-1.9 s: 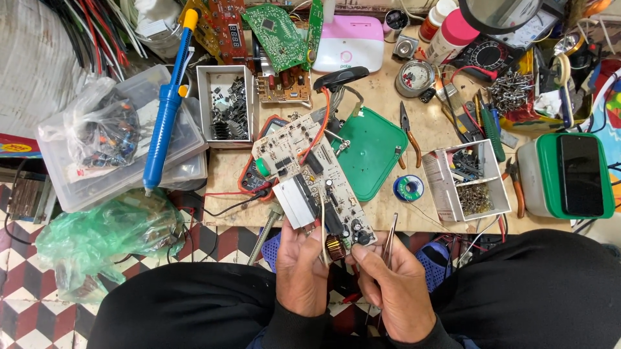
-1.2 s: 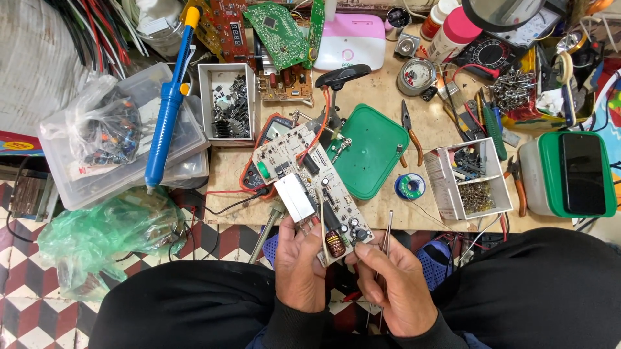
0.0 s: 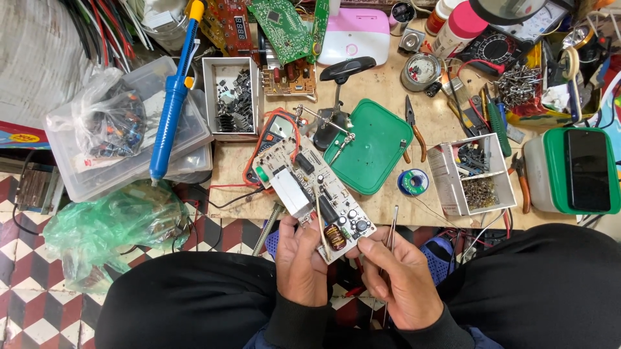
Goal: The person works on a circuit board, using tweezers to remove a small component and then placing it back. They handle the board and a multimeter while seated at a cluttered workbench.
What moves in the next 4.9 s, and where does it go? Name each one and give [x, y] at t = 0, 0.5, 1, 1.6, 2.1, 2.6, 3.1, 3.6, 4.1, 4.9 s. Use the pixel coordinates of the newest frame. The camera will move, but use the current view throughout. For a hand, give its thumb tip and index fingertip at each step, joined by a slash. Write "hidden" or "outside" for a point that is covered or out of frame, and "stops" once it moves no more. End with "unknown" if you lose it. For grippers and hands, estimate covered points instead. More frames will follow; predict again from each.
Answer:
white circuit board with heatsink and copper coil: [313, 197] [308, 191] [309, 194] [309, 194] [309, 194] [305, 192] [310, 182] [310, 161] [400, 165] [407, 159]
long metal tweezers: [390, 247] [394, 249] [394, 248] [394, 248] [393, 249] [426, 254] [509, 217] [559, 211] [600, 200] [501, 214]
left hand: [316, 220]/[307, 204] [320, 227]/[297, 197] [317, 226]/[300, 199] [319, 230]/[297, 198] [320, 230]/[297, 200] [312, 224]/[297, 202] [306, 209]/[302, 186] [285, 189]/[279, 166] [375, 174]/[372, 152] [390, 164]/[385, 149]
right hand: [363, 242]/[364, 251] [366, 243]/[370, 246] [365, 244]/[368, 252] [366, 244]/[372, 250] [365, 245]/[372, 251] [434, 223]/[408, 234] [507, 207]/[491, 216] [540, 221]/[539, 196] [537, 200]/[530, 193] [448, 222]/[452, 202]

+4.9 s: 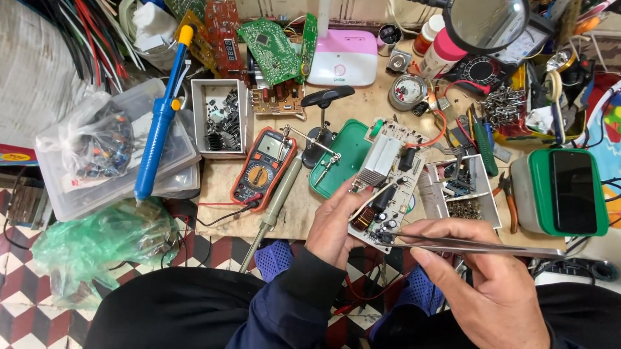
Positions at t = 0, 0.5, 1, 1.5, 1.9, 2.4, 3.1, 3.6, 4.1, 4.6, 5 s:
white circuit board with heatsink and copper coil: [386, 184] [384, 185] [384, 186] [385, 195] [372, 184] [365, 166] stops
long metal tweezers: [471, 246] [454, 239] [455, 237] [495, 228] [544, 202] [486, 211] [430, 225] [421, 228] [401, 223] [479, 236] [449, 263]
small black electronic component: [385, 238] [385, 238] [382, 237] [391, 225] [438, 197] [415, 201] [399, 224] [396, 228] [389, 221] [371, 204] [375, 178]
left hand: [368, 190]/[367, 172] [368, 192]/[369, 174] [368, 193]/[368, 175] [369, 200]/[367, 182] [364, 188]/[359, 173] [345, 175]/[337, 161] [418, 250]/[408, 205] [411, 240]/[406, 224] [397, 234]/[392, 217] [377, 213]/[369, 203] [380, 196]/[372, 177]
right hand: [420, 252]/[425, 232] [407, 247]/[410, 233] [411, 245]/[414, 233] [440, 235]/[450, 223] [510, 209]/[522, 195] [471, 214]/[461, 212] [434, 225]/[421, 217] [424, 227]/[415, 216] [415, 227]/[406, 216] [462, 231]/[439, 222] [419, 251]/[410, 234]

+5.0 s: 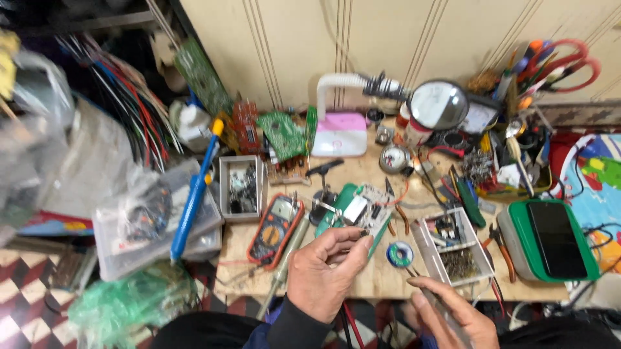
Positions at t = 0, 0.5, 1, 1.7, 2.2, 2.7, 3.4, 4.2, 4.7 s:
long metal tweezers: [441, 308] [450, 235] [410, 176] [411, 184] [407, 183] [412, 185] [409, 182] stops
small black electronic component: [366, 233] [393, 179] [378, 150] [384, 149] [384, 150] [384, 162] [383, 162] [387, 165] [391, 171]
left hand: [369, 247]/[363, 232] [396, 188]/[390, 174] [381, 158]/[376, 147] [385, 155]/[378, 145] [387, 157]/[379, 151] [383, 173]/[381, 163] [382, 171]/[381, 165] [385, 175]/[381, 168] [389, 181]/[386, 174]
right hand: [413, 298]/[405, 283] [467, 248]/[426, 190] [410, 185]/[401, 157] [401, 193]/[402, 176] [401, 193]/[397, 180] [406, 191]/[408, 173] stops

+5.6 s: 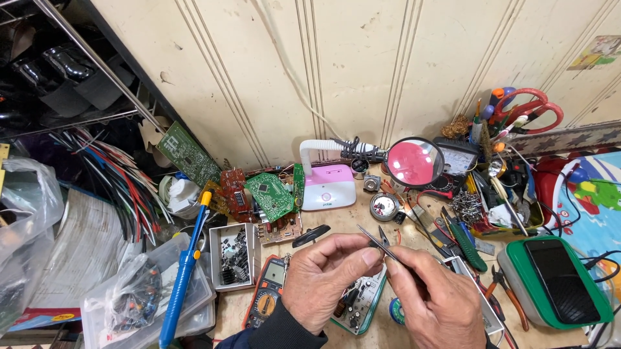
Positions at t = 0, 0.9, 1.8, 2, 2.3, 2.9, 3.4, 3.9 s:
long metal tweezers: [391, 256] [380, 243] [379, 249] [379, 249] [379, 249] [382, 254] [387, 257] [387, 257]
left hand: [375, 261]/[370, 245] [366, 247]/[368, 237] [358, 241]/[360, 232] [359, 241]/[360, 234] [359, 242]/[364, 235] [360, 245]/[366, 237] stops
right hand: [391, 266]/[391, 252] [386, 259]/[379, 260] [381, 267]/[377, 258] [380, 267]/[375, 259] [382, 266]/[375, 262] [381, 269]/[379, 254] stops

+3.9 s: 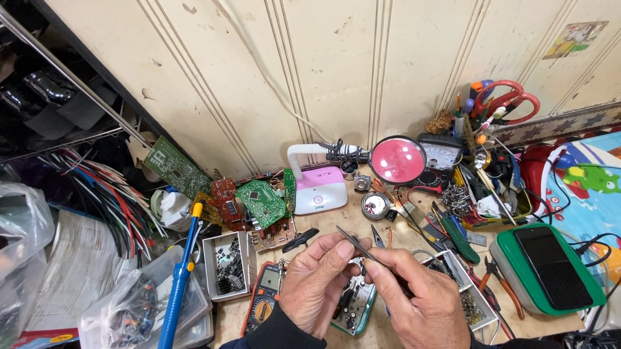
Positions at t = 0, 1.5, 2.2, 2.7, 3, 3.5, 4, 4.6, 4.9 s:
long metal tweezers: [372, 257] outside outside outside outside outside outside outside outside
left hand: [347, 248]/[351, 242] outside/[359, 345] outside/[360, 343] outside/[363, 348] outside/[366, 348] outside outside stops
right hand: [371, 270]/[368, 254] outside/[446, 344] outside/[425, 344] outside outside outside outside outside outside

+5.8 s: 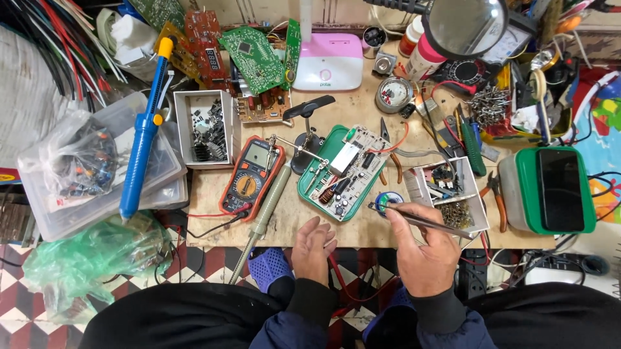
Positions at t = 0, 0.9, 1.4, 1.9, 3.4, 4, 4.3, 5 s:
white circuit board with heatsink and copper coil: [349, 173] [349, 173] [351, 171] [350, 169] [283, 245] [283, 250] [286, 250] [289, 252]
long metal tweezers: [423, 222] [399, 229] [428, 232] [443, 240] [452, 307] [404, 294] [415, 294] [411, 298]
small black electronic component: [372, 206] [347, 211] [368, 216] [383, 223] [361, 270] [339, 269] [345, 267] [340, 272]
left hand: [321, 229]/[319, 220] [305, 191]/[302, 184] [319, 179]/[305, 172] [344, 169]/[327, 155] [291, 257]/[279, 245] [285, 259]/[277, 245] [282, 259]/[275, 249] [283, 262]/[283, 260]
right hand: [392, 214]/[398, 209] [370, 222]/[379, 214] [396, 226]/[403, 223] [415, 232]/[420, 231] [393, 284]/[408, 277] [361, 284]/[368, 271] [371, 282]/[380, 271] [368, 288]/[378, 277]

